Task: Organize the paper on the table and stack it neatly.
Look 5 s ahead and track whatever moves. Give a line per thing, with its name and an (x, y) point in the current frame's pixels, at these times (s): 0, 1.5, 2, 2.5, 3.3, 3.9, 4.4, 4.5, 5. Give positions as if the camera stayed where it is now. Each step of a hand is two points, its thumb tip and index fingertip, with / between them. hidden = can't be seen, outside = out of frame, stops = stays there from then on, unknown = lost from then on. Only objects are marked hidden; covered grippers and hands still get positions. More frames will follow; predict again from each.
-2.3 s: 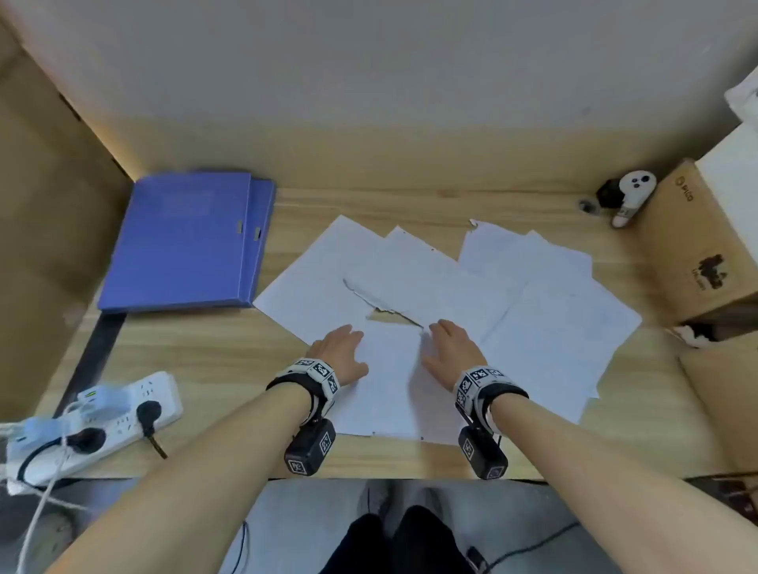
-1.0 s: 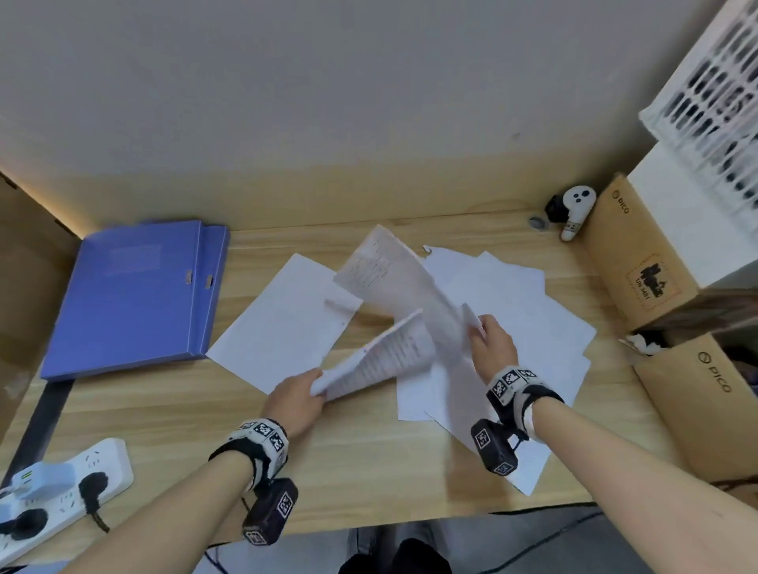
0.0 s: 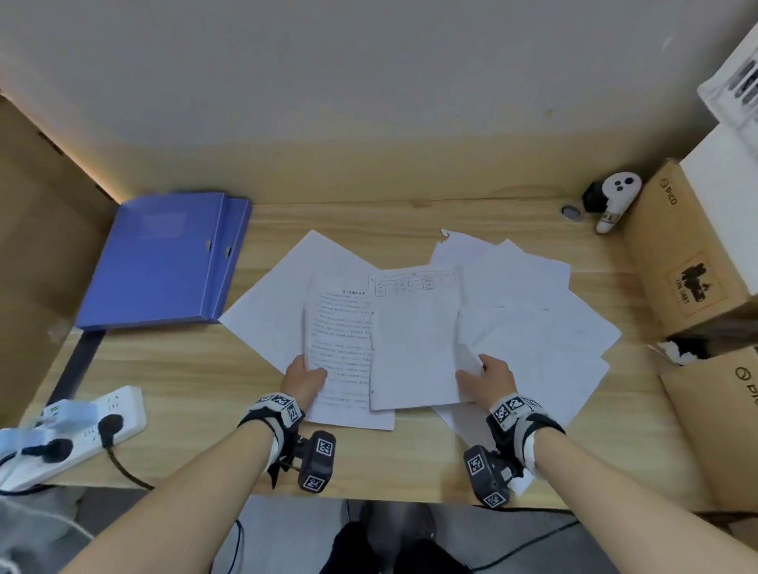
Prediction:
white sheet with lines of text: (343, 352) (241, 333) stops
torn white sheet with a small table: (415, 337) (265, 309) stops
white sheet with bold text and barcode: (284, 296) (321, 272) (321, 270) (356, 205) (339, 318) (360, 343) (338, 350) (337, 346) (334, 367)
white sheet with a printed form: (533, 373) (526, 378) (533, 362) (454, 254) (444, 254) (431, 278) (401, 362) (394, 365) (384, 369)
left hand: (320, 377)/(325, 366) (282, 317)/(256, 288) (276, 304)/(270, 298) (278, 246)/(280, 242) (322, 356)/(329, 348) (355, 394)/(350, 387) (312, 370)/(302, 349) (314, 369)/(303, 353) (312, 396)/(324, 400)
right hand: (464, 376)/(473, 381) (447, 362)/(491, 360) (478, 362)/(489, 365) (438, 260)/(446, 271) (476, 273)/(472, 268) (462, 264)/(458, 261) (445, 368)/(454, 375) (440, 379)/(453, 389) (414, 389)/(433, 395)

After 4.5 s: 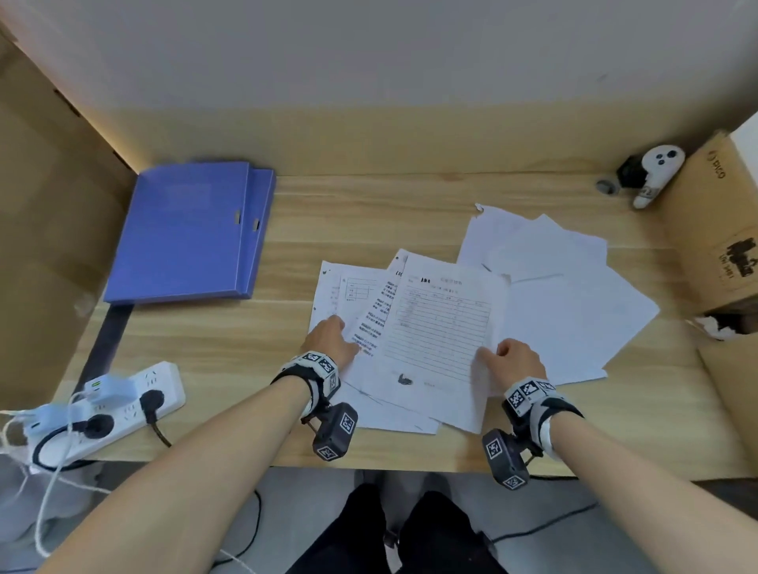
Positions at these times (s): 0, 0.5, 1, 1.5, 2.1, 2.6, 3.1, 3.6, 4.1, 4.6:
stack of white papers with a form on top: (566, 302) (566, 302) (566, 302) (566, 302) (566, 302) (566, 302) (539, 307) (544, 300) (538, 281) (523, 297)
white sheet with bold text and barcode: (373, 322) (371, 343) (344, 320) (318, 298) stops
white sheet with a printed form: (436, 340) (425, 343) (428, 331) (367, 312) (374, 316) (400, 306) stops
left hand: (356, 344)/(342, 329) (357, 370)/(368, 375) (329, 364)/(340, 330) (302, 340)/(301, 312) (316, 344)/(300, 310) (394, 270)/(388, 249) (464, 279)/(476, 261) (469, 268)/(475, 265) (479, 233)/(485, 229) (478, 244)/(488, 211)
right hand: (486, 353)/(500, 363) (459, 364)/(478, 369) (468, 348)/(479, 356) (411, 322)/(424, 330) (432, 328)/(440, 331) (506, 294)/(509, 292) (509, 301)/(507, 285) (548, 286)/(544, 288) (592, 265)/(602, 258) (574, 276)/(586, 271)

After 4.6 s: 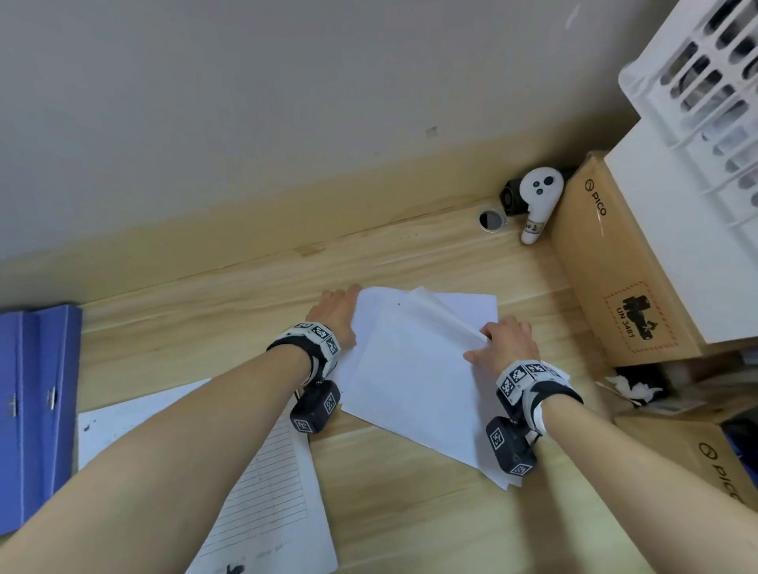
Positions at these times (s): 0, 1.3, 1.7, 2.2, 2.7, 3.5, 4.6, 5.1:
stack of white papers with a form on top: (424, 376) (457, 298) (435, 333) (391, 382) (390, 383) (388, 349) (371, 377) (386, 362)
ragged white sheet with handwriting: (370, 317) (353, 387) (345, 406) (313, 443) (315, 427) (272, 431) (234, 416) (234, 416)
left hand: (352, 342)/(358, 291) (348, 462)/(354, 457) (363, 496)/(367, 487) (295, 492)/(302, 467) (298, 453)/(277, 426) (193, 400)/(200, 403) (312, 417)/(318, 421) (264, 447)/(265, 464)
right hand: (469, 353)/(483, 337) (485, 325)/(503, 333) (447, 360)/(466, 371) (350, 446)/(349, 443) (419, 397)/(449, 359) (441, 349)/(437, 345) (416, 388)/(410, 382) (452, 365)/(443, 377)

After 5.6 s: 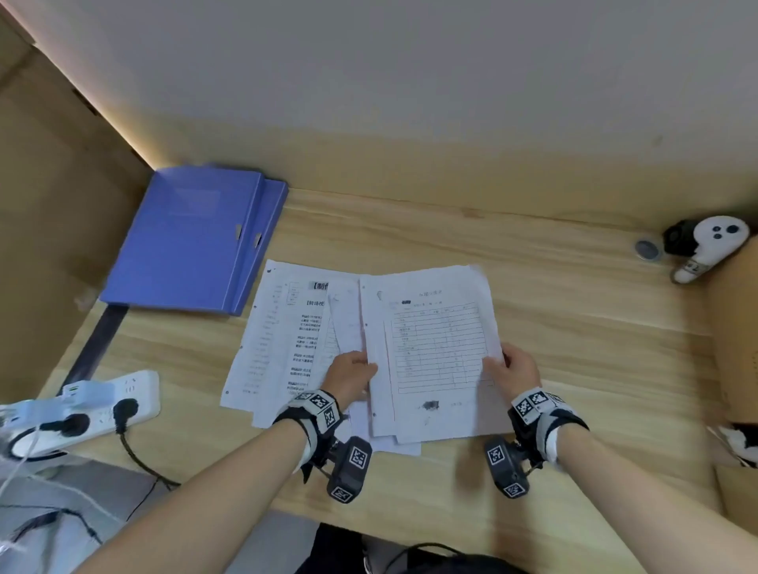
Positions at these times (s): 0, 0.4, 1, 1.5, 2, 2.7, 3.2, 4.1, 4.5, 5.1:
stack of white papers with a form on top: (436, 353) (411, 362) (386, 366) (400, 361) (389, 358) (470, 188) (454, 291) (459, 283) (453, 281) (475, 295)
white sheet with lines of text: (251, 343) (251, 343) (289, 325) hidden hidden hidden hidden hidden hidden hidden
ragged white sheet with handwriting: (347, 320) (347, 320) (342, 370) hidden hidden hidden hidden hidden hidden hidden
left hand: (373, 366)/(378, 362) (302, 356)/(296, 337) (304, 370)/(282, 344) (333, 348)/(309, 333) (348, 347)/(355, 332) (405, 212)/(416, 185) (416, 269)/(414, 247) (426, 216)/(431, 229) (422, 262)/(420, 235) (445, 292)/(443, 275)
right hand: (491, 363)/(486, 364) (438, 369)/(466, 348) (422, 377)/(447, 353) (432, 369)/(453, 354) (413, 351)/(434, 350) (496, 219)/(519, 197) (491, 279)/(506, 259) (545, 236)/(521, 265) (483, 283)/(500, 259) (509, 299)/(516, 291)

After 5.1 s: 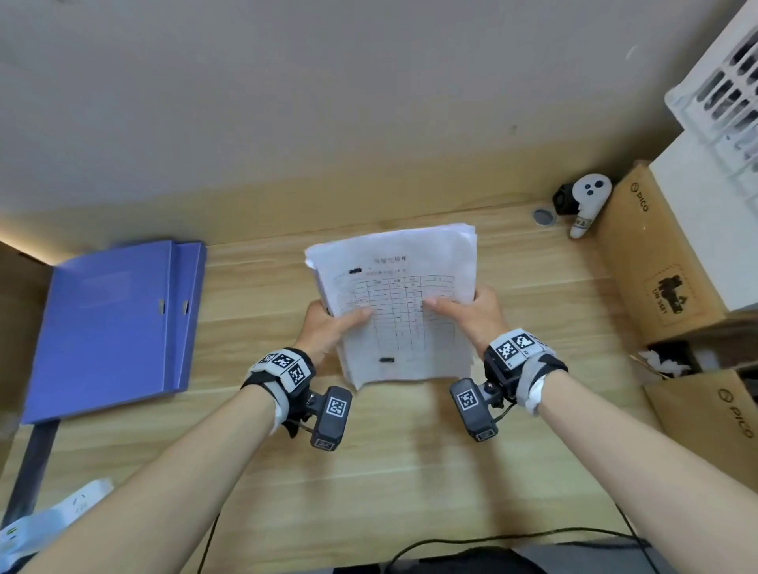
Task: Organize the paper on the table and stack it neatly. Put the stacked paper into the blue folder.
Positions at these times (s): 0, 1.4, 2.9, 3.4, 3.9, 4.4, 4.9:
blue box folder: (101, 328) (101, 328) (192, 319) (293, 344) (303, 350) (304, 344) (296, 345)
stack of white papers with a form on top: (399, 305) (445, 347) stops
left hand: (371, 312)/(365, 296) (203, 308)/(200, 288) (138, 343)/(132, 337) (244, 370)/(241, 354) (292, 389)/(280, 360) (363, 359)/(329, 376) (344, 347)/(319, 372)
right hand: (427, 301)/(433, 291) (321, 299)/(317, 281) (250, 346)/(247, 329) (351, 374)/(357, 360) (364, 380)/(360, 379) (388, 370)/(385, 367) (392, 358)/(387, 361)

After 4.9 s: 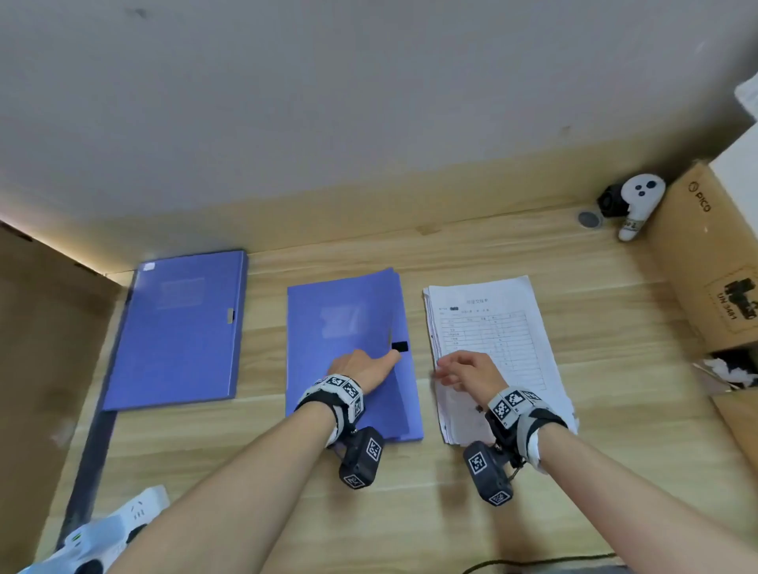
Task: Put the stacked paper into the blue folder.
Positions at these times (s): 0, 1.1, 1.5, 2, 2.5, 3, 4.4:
blue box folder: (347, 353) (284, 368) (288, 370) (288, 370) (288, 370) (288, 370) (274, 370)
stack of white papers with a form on top: (495, 355) (495, 355) (495, 355) (488, 358) (481, 362) (403, 331) (297, 363)
left hand: (398, 355)/(371, 380) (219, 405)/(213, 368) (293, 356)/(284, 332) (453, 358)/(425, 345) (456, 374)/(451, 367) (378, 346)/(377, 348) (255, 370)/(255, 380)
right hand: (445, 365)/(439, 368) (373, 374)/(365, 374) (444, 356)/(434, 352) (550, 366)/(560, 348) (522, 363)/(525, 360) (447, 322)/(444, 314) (386, 350)/(377, 341)

